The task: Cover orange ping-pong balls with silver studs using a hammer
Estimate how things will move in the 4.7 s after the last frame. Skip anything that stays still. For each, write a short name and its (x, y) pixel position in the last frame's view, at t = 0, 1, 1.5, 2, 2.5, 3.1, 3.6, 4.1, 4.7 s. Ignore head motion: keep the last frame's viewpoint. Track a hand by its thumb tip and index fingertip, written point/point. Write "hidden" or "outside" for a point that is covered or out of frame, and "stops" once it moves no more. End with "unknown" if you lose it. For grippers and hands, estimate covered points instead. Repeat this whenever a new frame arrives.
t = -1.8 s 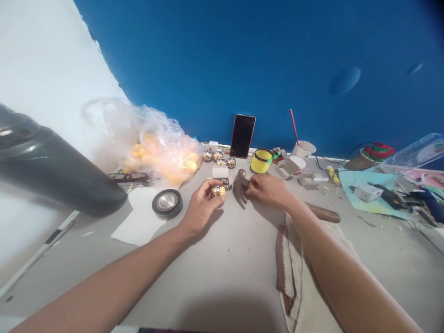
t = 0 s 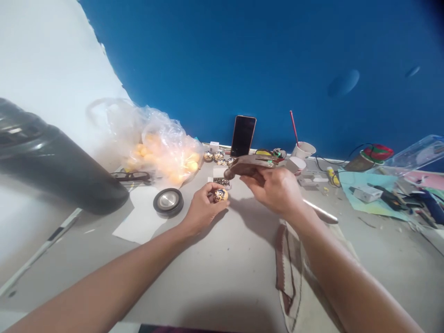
claw hammer with wooden handle: (275, 183) (286, 199) stops
left hand: (230, 203)/(224, 192) (219, 190)/(219, 189) (218, 188)/(219, 189) (218, 185)/(219, 188) (222, 189)/(221, 186) (233, 199)/(228, 188) stops
right hand: (244, 178)/(254, 182) (243, 175)/(242, 179) (228, 180)/(227, 180) (224, 176)/(224, 178) (224, 179)/(229, 182) (233, 198)/(234, 196) (233, 200)/(235, 199) stops

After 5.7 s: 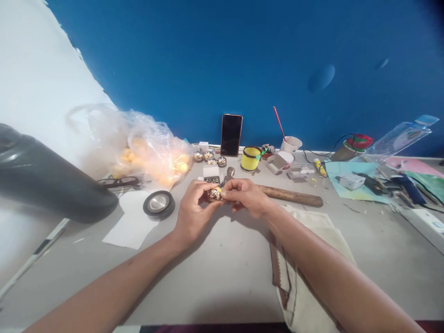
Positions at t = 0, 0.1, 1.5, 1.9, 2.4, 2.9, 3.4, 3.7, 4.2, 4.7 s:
claw hammer with wooden handle: (273, 192) (273, 192) (269, 189) (263, 186) (264, 189) (279, 187) (273, 191) stops
left hand: (222, 199)/(217, 188) (223, 199)/(217, 189) (217, 198)/(212, 187) (218, 198)/(213, 188) (218, 199)/(215, 190) (213, 196)/(213, 184) (220, 200)/(218, 188) stops
right hand: (220, 198)/(225, 196) (219, 197)/(226, 195) (238, 180)/(249, 184) (231, 185)/(243, 185) (229, 188)/(238, 187) (246, 186)/(249, 182) (243, 180)/(243, 180) (221, 178)/(222, 180) (218, 178)/(219, 179) (214, 173)/(214, 175)

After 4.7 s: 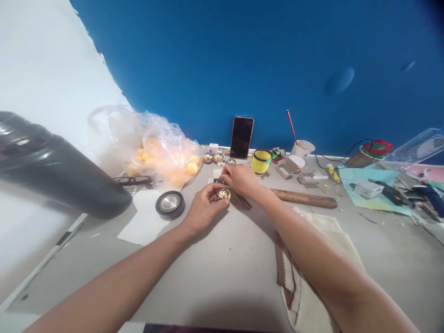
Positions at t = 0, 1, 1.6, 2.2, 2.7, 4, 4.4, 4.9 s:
right hand: (224, 175)/(224, 177) (234, 199)/(235, 197) (233, 199)/(235, 198) (233, 199)/(235, 199) (232, 199)/(235, 199) (240, 187)/(244, 189) (248, 194)/(249, 186) (245, 185)/(257, 185)

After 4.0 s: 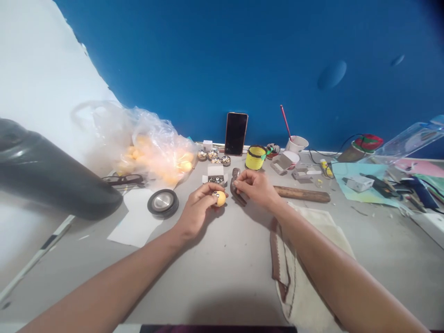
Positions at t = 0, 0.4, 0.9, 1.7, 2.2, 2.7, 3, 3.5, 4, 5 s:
claw hammer with wooden handle: (280, 191) (281, 191) (276, 192) (270, 188) (280, 192) (281, 197) stops
orange ping-pong ball partly covered in studs: (219, 198) (216, 195) (211, 193) (213, 196) (213, 195) (214, 191) (213, 194) (215, 191) (207, 195) (209, 196)
left hand: (220, 199)/(223, 193) (224, 204)/(225, 188) (219, 197)/(217, 185) (223, 201)/(218, 193) (219, 202)/(217, 190) (221, 199)/(222, 186) (221, 200)/(219, 188) (215, 189)/(216, 183) (208, 181)/(215, 190) (207, 181)/(216, 191)
right hand: (234, 183)/(239, 186) (243, 191)/(243, 183) (239, 182)/(251, 181) (232, 184)/(239, 181) (243, 177)/(248, 172) (246, 190)/(242, 181) (245, 191)/(242, 183) (226, 178)/(225, 181) (220, 172)/(220, 175) (218, 176)/(218, 175)

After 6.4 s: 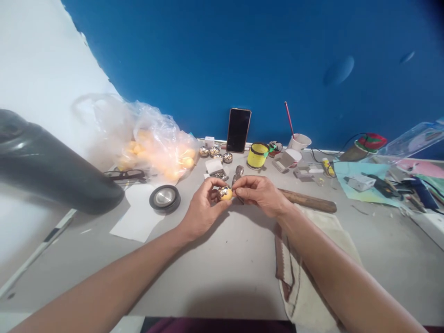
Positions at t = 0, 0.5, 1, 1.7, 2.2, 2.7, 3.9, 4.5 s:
orange ping-pong ball partly covered in studs: (225, 193) (225, 195) (225, 197) (225, 198) (226, 201) (227, 203) (216, 192) (215, 190)
left hand: (233, 201)/(225, 189) (230, 202)/(229, 189) (231, 202)/(231, 192) (231, 200)/(231, 196) (233, 205)/(230, 198) (234, 206)/(233, 199) (219, 188)/(223, 185) (223, 197)/(221, 185)
right hand: (234, 192)/(234, 190) (232, 197)/(234, 195) (231, 197)/(234, 197) (231, 199)/(233, 198) (232, 202)/(234, 201) (234, 203)/(236, 202) (250, 189)/(250, 184) (247, 179)/(256, 178)

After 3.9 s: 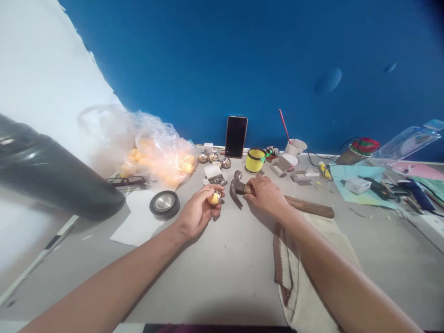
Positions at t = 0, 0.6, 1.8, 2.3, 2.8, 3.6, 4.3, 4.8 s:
claw hammer with wooden handle: (282, 199) (279, 195) (273, 193) (286, 196) stops
orange ping-pong ball partly covered in studs: (214, 197) (213, 195) (218, 199) (214, 196) (199, 189) hidden hidden (217, 205)
left hand: (218, 193)/(221, 190) (222, 202)/(219, 190) (228, 206)/(226, 196) (223, 202)/(220, 193) (213, 185)/(213, 192) (221, 179)/(219, 182) (226, 182)/(222, 182) (236, 196)/(225, 190)
right hand: (248, 193)/(249, 188) (244, 183)/(254, 183) (241, 189)/(244, 186) (249, 185)/(252, 183) (250, 193)/(249, 189) (247, 193)/(248, 189) (243, 188)/(238, 183) (236, 198)/(230, 199)

